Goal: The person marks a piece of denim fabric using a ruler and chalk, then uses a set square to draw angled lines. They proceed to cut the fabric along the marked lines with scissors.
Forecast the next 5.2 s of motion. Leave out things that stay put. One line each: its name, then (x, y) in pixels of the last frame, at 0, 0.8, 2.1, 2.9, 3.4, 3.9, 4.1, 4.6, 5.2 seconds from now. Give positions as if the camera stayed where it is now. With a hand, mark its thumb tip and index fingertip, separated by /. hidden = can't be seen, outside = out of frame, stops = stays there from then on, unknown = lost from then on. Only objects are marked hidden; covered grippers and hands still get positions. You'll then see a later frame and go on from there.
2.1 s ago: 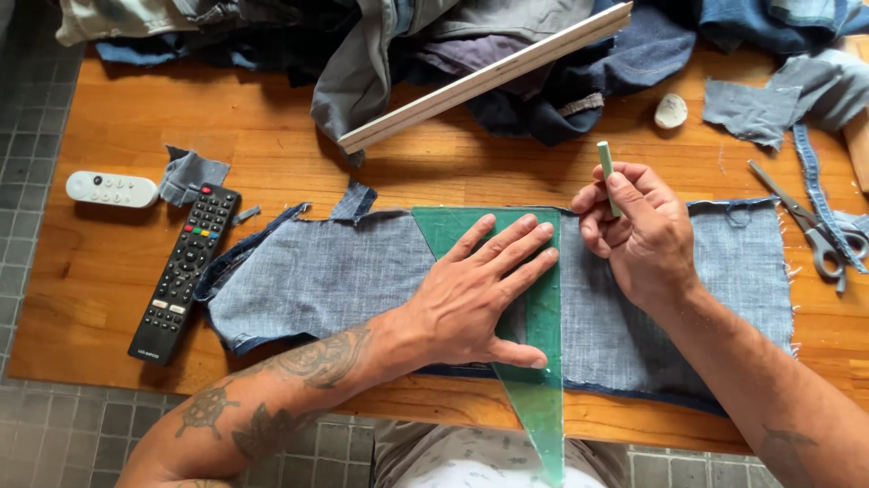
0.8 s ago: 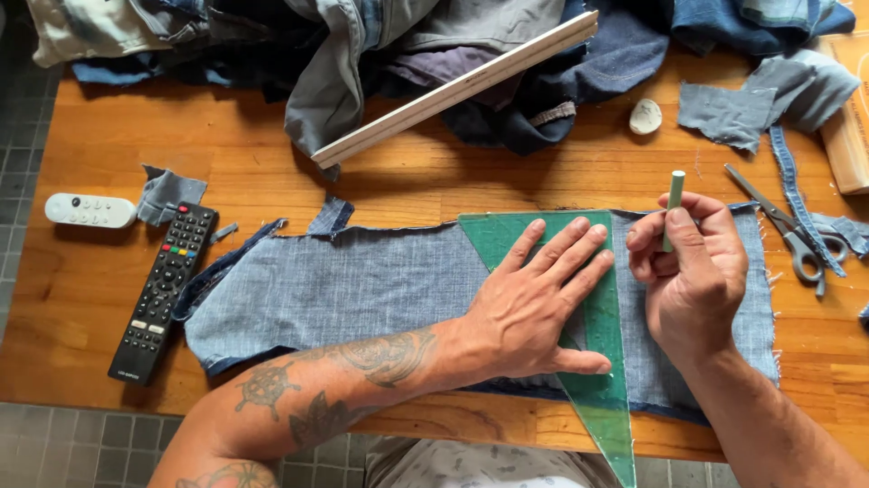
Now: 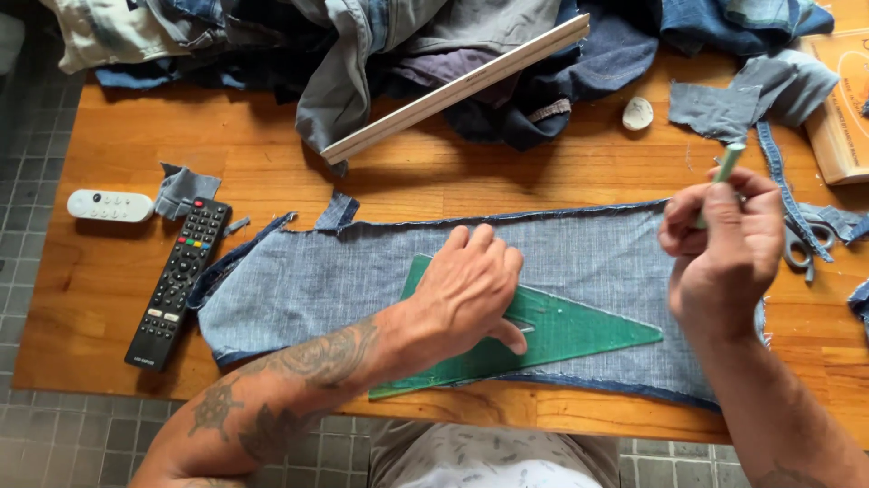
green transparent set square: (500, 332) (509, 305) (576, 295) (579, 296) (564, 329) (524, 311) (516, 303) (510, 287) (514, 282)
pale green chalk stick: (721, 179) (747, 194) (733, 270) (654, 178) (586, 230) (556, 282) (549, 291) (546, 277) (606, 273)
left hand: (523, 355)/(492, 284) (504, 250)/(501, 258) (415, 284)/(407, 255) (612, 467)/(618, 465) (529, 457)/(554, 474) (495, 395)/(487, 336) (497, 394)/(485, 288) (487, 370)/(473, 277) (492, 368)/(473, 271)
right hand: (715, 186)/(718, 184) (733, 209)/(748, 203) (660, 283)/(706, 284) (588, 194)/(645, 180) (539, 262)/(574, 234) (516, 295)/(542, 268) (505, 315)/(548, 278) (502, 290)/(541, 270) (564, 249)/(596, 265)

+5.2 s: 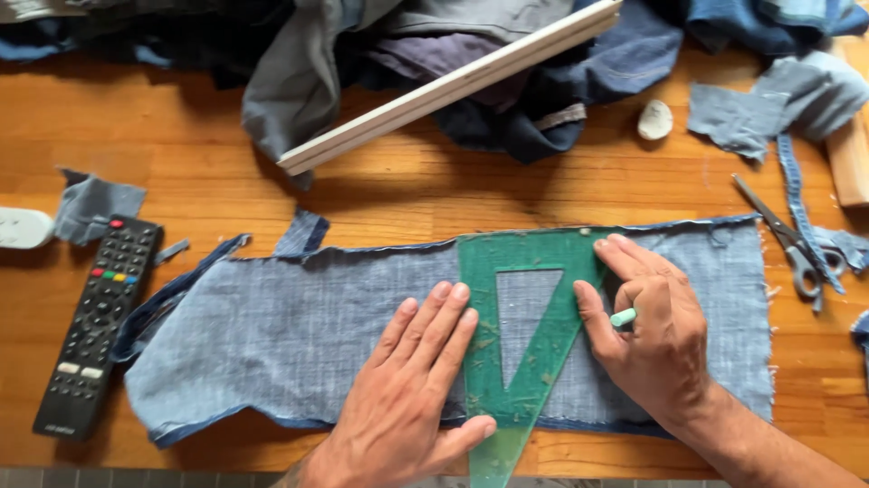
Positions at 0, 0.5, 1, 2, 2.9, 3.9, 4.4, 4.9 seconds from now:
green transparent set square: (520, 323) (521, 322) (523, 324) (522, 323) (533, 327) (551, 317) stops
pale green chalk stick: (626, 317) (620, 314) (624, 313) (619, 311) (637, 303) (656, 307) stops
left hand: (495, 420)/(474, 311) (497, 419)/(474, 311) (497, 422)/(475, 312) (498, 427)/(473, 315) outside/(520, 397) (541, 485)/(535, 386) outside/(536, 389) (526, 484)/(533, 388)
right hand: (577, 284)/(615, 308) (574, 288)/(611, 306) (573, 290)/(616, 306) (572, 286)/(612, 307) (584, 275)/(628, 303) (601, 282)/(646, 300) stops

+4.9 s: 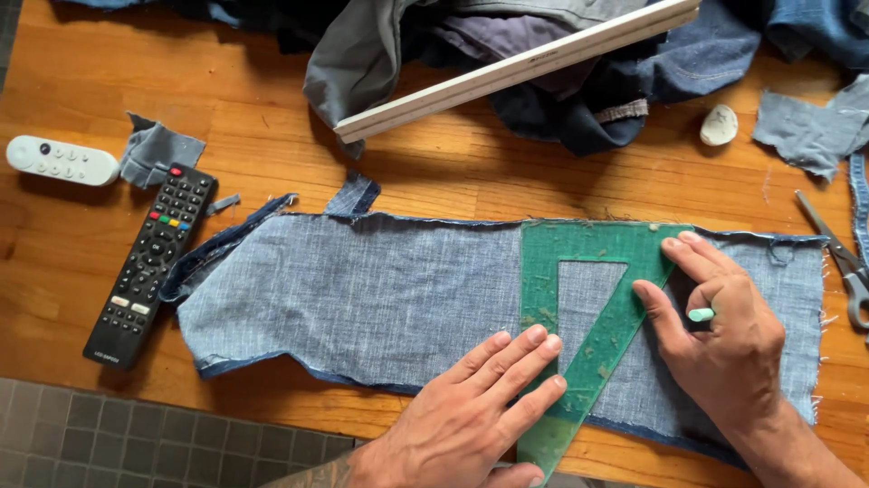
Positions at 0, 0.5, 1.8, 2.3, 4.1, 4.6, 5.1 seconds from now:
green transparent set square: (582, 314) (583, 312) (588, 295) (586, 306) hidden (584, 306) (581, 319)
pale green chalk stick: (702, 316) (694, 308) (522, 373) (524, 285) (541, 373) (590, 296) (567, 281)
left hand: (543, 473)/(560, 381) outside/(576, 375) outside/(596, 388) outside/(597, 374) unknown
right hand: (639, 284)/(691, 313) (645, 284)/(689, 303) (520, 384)/(521, 385) (525, 290)/(523, 292) (521, 368)/(558, 382) (579, 315)/(584, 286) (556, 288)/(556, 273)

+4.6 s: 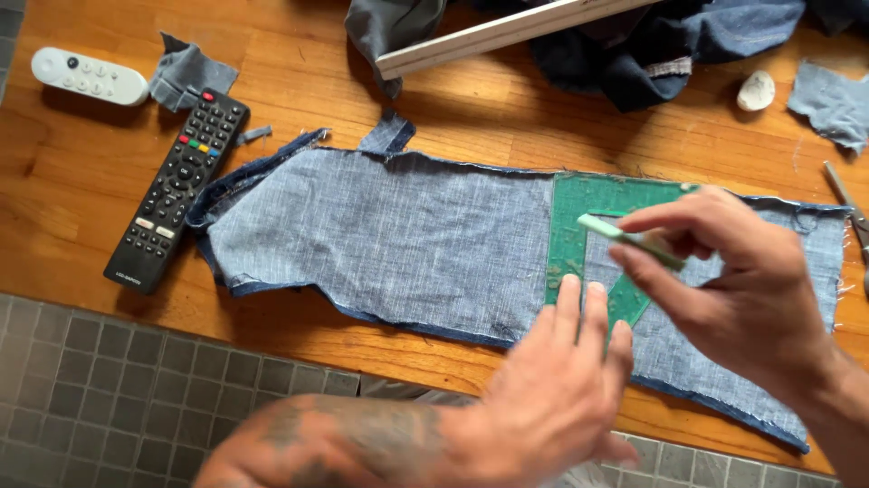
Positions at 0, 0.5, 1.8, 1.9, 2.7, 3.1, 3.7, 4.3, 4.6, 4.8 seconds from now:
pale green chalk stick: (629, 240) (602, 230) (579, 249) (579, 241) (565, 342) (660, 300) (586, 323) (568, 345) (566, 346) (566, 329)
left hand: (635, 459)/(624, 321) (523, 191)/(579, 191) (538, 183)/(574, 191) (539, 183)/(574, 191) (538, 182)/(575, 192) (554, 205)/(563, 203) (534, 424)/(553, 377) (540, 421)/(551, 380) (541, 424)/(551, 376) (541, 422)/(555, 374)
right hand: (616, 259)/(624, 230) (591, 237)/(591, 222) (574, 248)/(568, 248) (574, 243)/(570, 236) (558, 347)/(555, 335) (641, 310)/(662, 293) (568, 335)/(560, 322) (557, 354)/(548, 345) (550, 356)/(543, 346) (553, 338)/(547, 329)

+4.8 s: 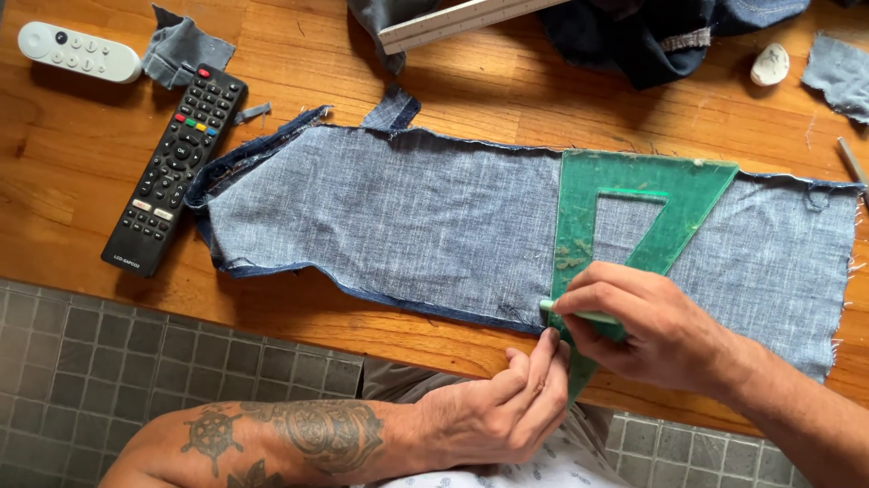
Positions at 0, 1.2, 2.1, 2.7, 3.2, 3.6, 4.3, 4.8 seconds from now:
pale green chalk stick: (580, 312) (579, 274) (585, 205) (587, 186) (593, 132) (584, 220) (591, 133) (576, 302)
right hand: (566, 322)/(560, 312) (562, 283)/(557, 277) (568, 215)/(563, 211) (571, 197)/(565, 191) (579, 149)/(573, 140) (567, 232)/(566, 231) (576, 148)/(572, 139) (561, 314)/(563, 313)

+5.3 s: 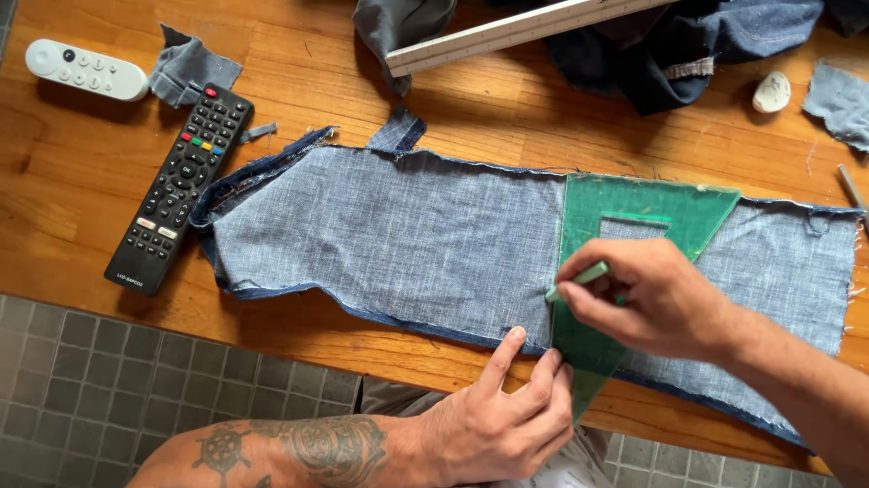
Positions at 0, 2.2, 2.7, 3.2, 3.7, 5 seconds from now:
green transparent set square: (619, 271) (598, 30) (567, 77) stops
pale green chalk stick: (577, 282) (758, 166) stops
grey-handled scissors: (858, 201) outside outside (868, 330) (860, 415) (554, 444)
left hand: (557, 416)/(567, 392) (481, 132)/(509, 131) (535, 355)/(549, 221) (551, 364)/(530, 369) (557, 361)/(548, 349) (539, 370)/(513, 323)
right hand: (563, 296)/(563, 288) outside (854, 296)/outside unknown

